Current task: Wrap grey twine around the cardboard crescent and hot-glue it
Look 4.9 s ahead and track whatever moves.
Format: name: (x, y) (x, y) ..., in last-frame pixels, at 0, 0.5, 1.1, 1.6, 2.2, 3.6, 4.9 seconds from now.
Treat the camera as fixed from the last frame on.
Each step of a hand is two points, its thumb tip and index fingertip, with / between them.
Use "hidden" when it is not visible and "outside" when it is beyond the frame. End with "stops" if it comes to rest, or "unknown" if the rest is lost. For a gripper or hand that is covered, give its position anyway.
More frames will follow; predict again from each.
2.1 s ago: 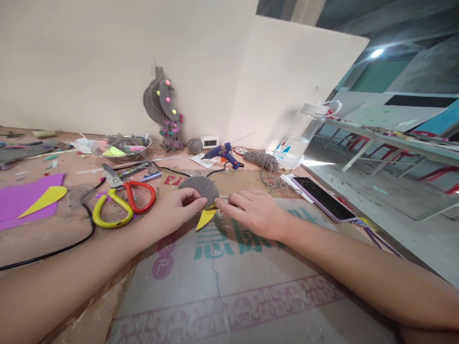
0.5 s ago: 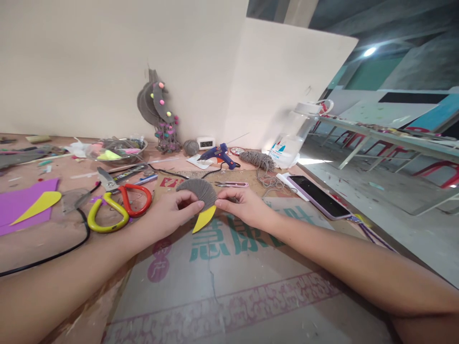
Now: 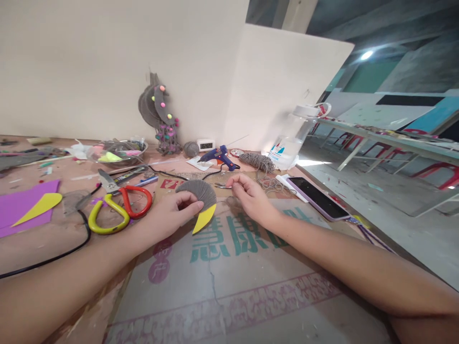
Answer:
right hand: (235, 185)/(229, 187) (227, 190)/(228, 197) (228, 193)/(239, 199) (225, 192)/(230, 196) (223, 193)/(223, 201) (229, 186)/(225, 189) (217, 201)/(219, 206)

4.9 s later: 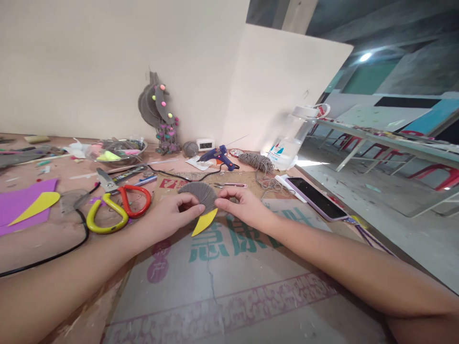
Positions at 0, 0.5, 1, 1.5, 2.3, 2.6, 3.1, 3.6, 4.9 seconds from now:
yellow crescent wrapped in grey twine: (206, 198) (207, 198) (207, 198) (206, 197) (205, 193) (202, 194) (199, 192) (197, 189) (192, 185)
left hand: (204, 207)/(196, 217) (204, 206)/(196, 216) (204, 206)/(195, 217) (203, 205)/(196, 216) (203, 201)/(199, 211) (203, 207)/(206, 209) (193, 190)/(195, 211) (197, 190)/(197, 198) (198, 188)/(200, 188)
right hand: (216, 200)/(218, 206) (222, 193)/(218, 201) (224, 189)/(223, 196) (217, 198)/(216, 201) (214, 206)/(217, 208) (215, 215)/(211, 210) (217, 204)/(217, 201) (224, 191)/(221, 196) (212, 217)/(208, 219)

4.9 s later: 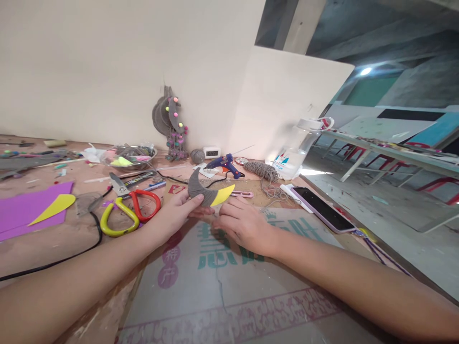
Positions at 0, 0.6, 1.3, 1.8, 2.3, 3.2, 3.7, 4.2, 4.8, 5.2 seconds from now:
blue hot glue gun: (224, 162) (224, 162) (224, 162) (224, 162) (225, 162) (260, 196) (250, 212) (243, 214) stops
left hand: (208, 196)/(210, 195) (206, 195)/(208, 195) (205, 194)/(205, 198) (207, 196)/(205, 199) (203, 193)/(200, 205) (203, 197)/(201, 204) (204, 199)/(199, 198) stops
right hand: (221, 225)/(216, 226) (220, 224)/(208, 217) (224, 243)/(218, 241) (246, 182)/(242, 176) (227, 172)/(229, 166) (253, 201)/(253, 205) (243, 221)/(247, 219) (238, 222)/(247, 221) stops

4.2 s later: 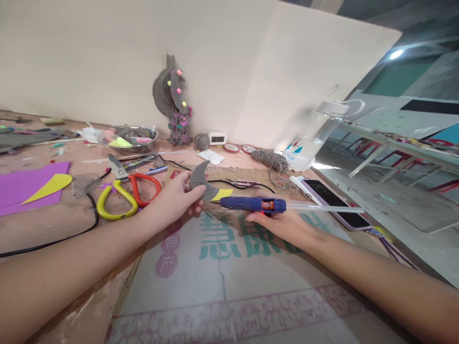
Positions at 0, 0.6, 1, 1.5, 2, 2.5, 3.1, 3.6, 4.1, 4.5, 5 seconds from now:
blue hot glue gun: (253, 204) (253, 204) (253, 204) (253, 204) (255, 202) (256, 201) (259, 197) (260, 196) (259, 192) (285, 157) (227, 147)
right hand: (245, 212)/(254, 212) (245, 213)/(253, 211) (245, 214)/(254, 212) (245, 212)/(255, 212) (246, 211)/(253, 211) (248, 207)/(249, 204) (249, 204)/(250, 201) (251, 202)/(250, 199) (252, 197)/(252, 198) (274, 164)/(266, 174) (226, 152)/(230, 152)

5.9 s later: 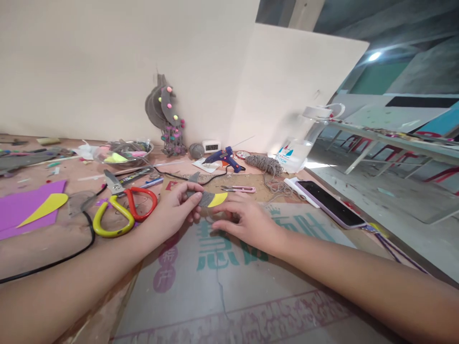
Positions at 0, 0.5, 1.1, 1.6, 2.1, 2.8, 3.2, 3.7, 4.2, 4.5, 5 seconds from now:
yellow crescent wrapped in grey twine: (205, 197) (204, 197) (203, 196) (208, 201) (208, 201) (210, 207) (211, 209) (211, 207) (206, 201) (206, 204) (208, 207)
left hand: (204, 194)/(203, 192) (203, 194)/(202, 191) (202, 193)/(204, 194) (216, 220)/(205, 210) (215, 219)/(202, 212) (206, 204)/(200, 217) (206, 205)/(198, 219) (205, 201)/(210, 205) (211, 203)/(211, 192) (210, 203)/(204, 213) (212, 208)/(213, 212)
right hand: (213, 226)/(213, 214) (227, 265)/(223, 264) (221, 223)/(221, 225) (232, 205)/(230, 207) (232, 208)/(231, 212) (231, 208)/(230, 210) (231, 207)/(229, 210) (237, 196)/(228, 191) (228, 212)/(229, 215) (230, 211)/(229, 216) (235, 199)/(225, 202)

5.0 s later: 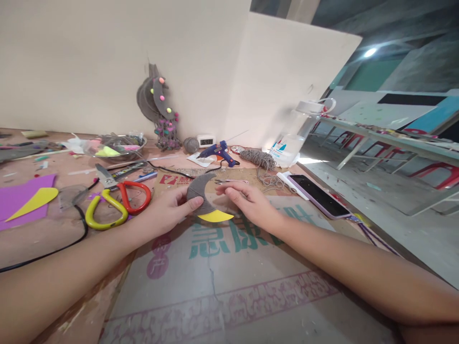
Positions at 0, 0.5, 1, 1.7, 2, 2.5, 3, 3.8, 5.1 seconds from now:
small pink thread snips: (231, 182) (231, 182) (231, 182) (231, 180) (245, 155) (230, 198) (229, 205) (228, 207) (229, 175)
right hand: (227, 191)/(218, 194) (218, 209)/(214, 212) (241, 174)/(237, 186) (239, 184)/(228, 176) (254, 161)/(245, 157) (234, 200)/(221, 196) (235, 205)/(222, 203) (234, 208)/(222, 208) (225, 194)/(217, 189)

